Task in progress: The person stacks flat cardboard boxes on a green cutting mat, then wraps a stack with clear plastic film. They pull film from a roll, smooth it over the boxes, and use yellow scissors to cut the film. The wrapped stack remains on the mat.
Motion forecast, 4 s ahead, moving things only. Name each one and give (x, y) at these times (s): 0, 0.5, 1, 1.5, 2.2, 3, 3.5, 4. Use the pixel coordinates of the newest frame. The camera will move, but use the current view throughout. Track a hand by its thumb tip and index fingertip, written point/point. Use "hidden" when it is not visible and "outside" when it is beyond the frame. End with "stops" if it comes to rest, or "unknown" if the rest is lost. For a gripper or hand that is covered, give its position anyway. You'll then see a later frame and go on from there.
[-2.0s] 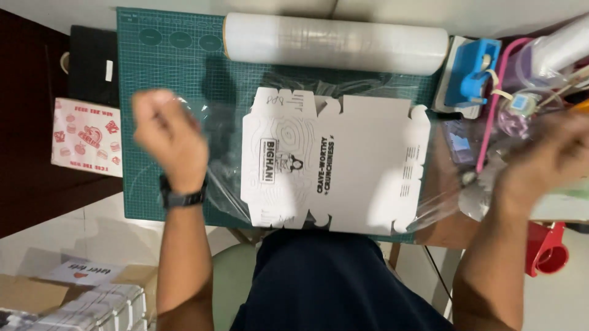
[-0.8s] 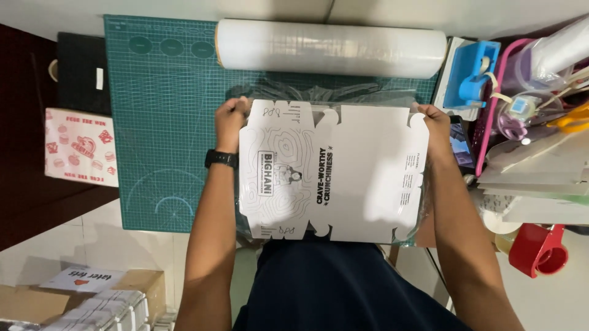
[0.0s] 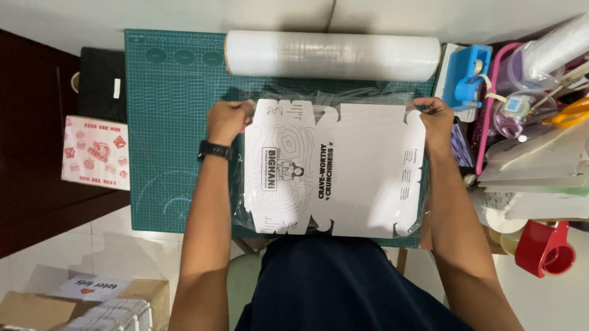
stack of flat white cardboard boxes: (333, 168) (327, 167) (322, 164) (322, 162) (322, 163) stops
right hand: (405, 111)/(411, 102) (414, 100)/(417, 109) (411, 115)/(414, 113) (412, 116)/(409, 118) (414, 112)/(411, 113) (418, 110)/(409, 111) (415, 114)/(418, 113) (417, 114)/(424, 118)

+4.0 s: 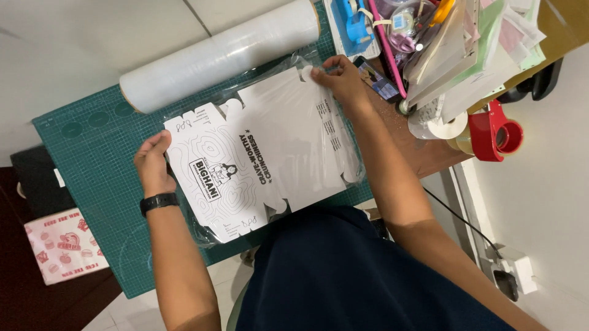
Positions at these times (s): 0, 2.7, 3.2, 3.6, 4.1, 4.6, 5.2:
roll of clear plastic film: (220, 55) (220, 55) (220, 55) (220, 55) (227, 71) (202, 41) (196, 98)
sheet of clear plastic film: (260, 151) (270, 153) (268, 153) (258, 158) (258, 156) (258, 156) (255, 173)
left hand: (168, 134)/(166, 132) (173, 132)/(171, 124) (174, 132)/(169, 124) (159, 137)/(166, 132) (153, 108)/(143, 114) (72, 90)/(74, 88) outside

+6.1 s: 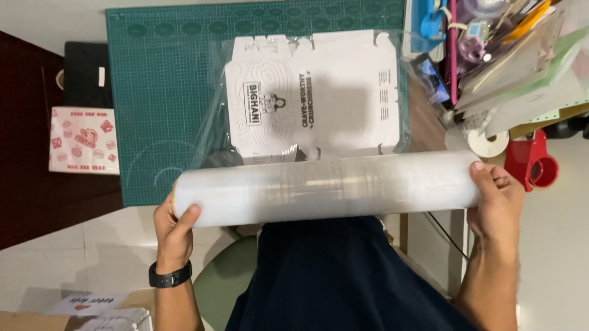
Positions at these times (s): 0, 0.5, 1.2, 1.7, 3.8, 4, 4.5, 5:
roll of clear plastic film: (327, 188) (318, 205) (312, 185) (303, 186) stops
yellow-handled scissors: (525, 24) (525, 24) hidden hidden (578, 97) (492, 160) (450, 175) (424, 178)
sheet of clear plastic film: (315, 103) (314, 112) (304, 111) (296, 111) (364, 133) stops
left hand: (196, 204)/(194, 181) (223, 203)/(219, 199) (244, 194)/(227, 181) (235, 201)/(215, 204) (295, 192)/(271, 205) stops
right hand: (474, 165)/(472, 171) (441, 175)/(430, 189) (426, 162)/(409, 172) (420, 165)/(399, 177) (581, 124)/(542, 100) (524, 183)/(491, 158) (472, 196)/(446, 169) (444, 185)/(424, 172)

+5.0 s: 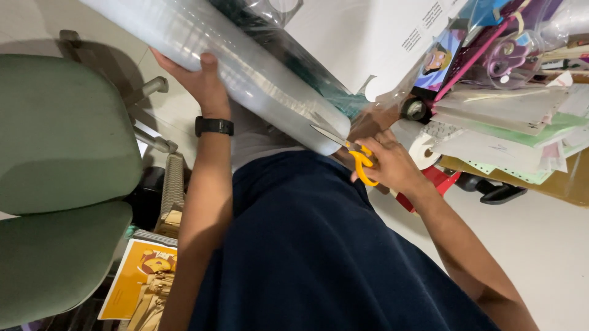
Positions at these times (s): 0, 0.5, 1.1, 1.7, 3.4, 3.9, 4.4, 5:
roll of clear plastic film: (214, 60) (214, 57) (207, 43) (211, 50) hidden outside outside outside
yellow-handled scissors: (352, 149) (333, 144) (280, 107) outside (370, 138) (374, 156) (364, 140) (374, 135)
sheet of clear plastic film: (350, 53) (353, 49) (353, 6) outside stops
left hand: (204, 54)/(152, 44) (195, 54)/(151, 43) (179, 54)/(154, 42) (196, 56)/(164, 45) unknown
right hand: (363, 168)/(357, 144) (332, 165)/(337, 138) (289, 127)/(286, 101) (101, 21)/outside (359, 148)/(368, 135) (366, 164)/(374, 149) (354, 149)/(365, 146) (366, 146)/(374, 142)

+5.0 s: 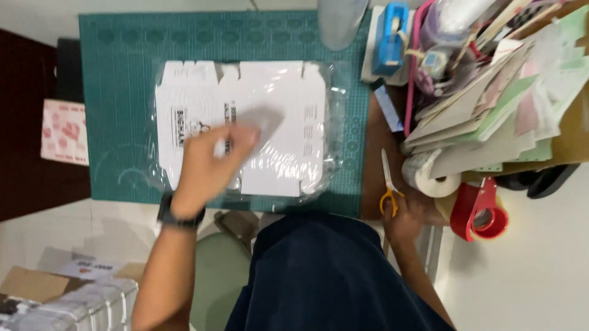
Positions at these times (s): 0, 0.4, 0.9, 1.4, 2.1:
stack of flat white cardboard boxes: (241, 127) (241, 127) (240, 126) (245, 128) (252, 142)
sheet of clear plastic film: (247, 132) (247, 132) (243, 128) (246, 130) (254, 144)
left hand: (262, 137)/(257, 134) (230, 215)/(233, 212) (198, 203)/(209, 193) (204, 193)/(205, 195) (167, 155)/(171, 159)
right hand: (390, 201)/(395, 193) (298, 213)/(297, 210) (278, 196)/(286, 201) (282, 199)/(293, 212) (341, 182)/(342, 182)

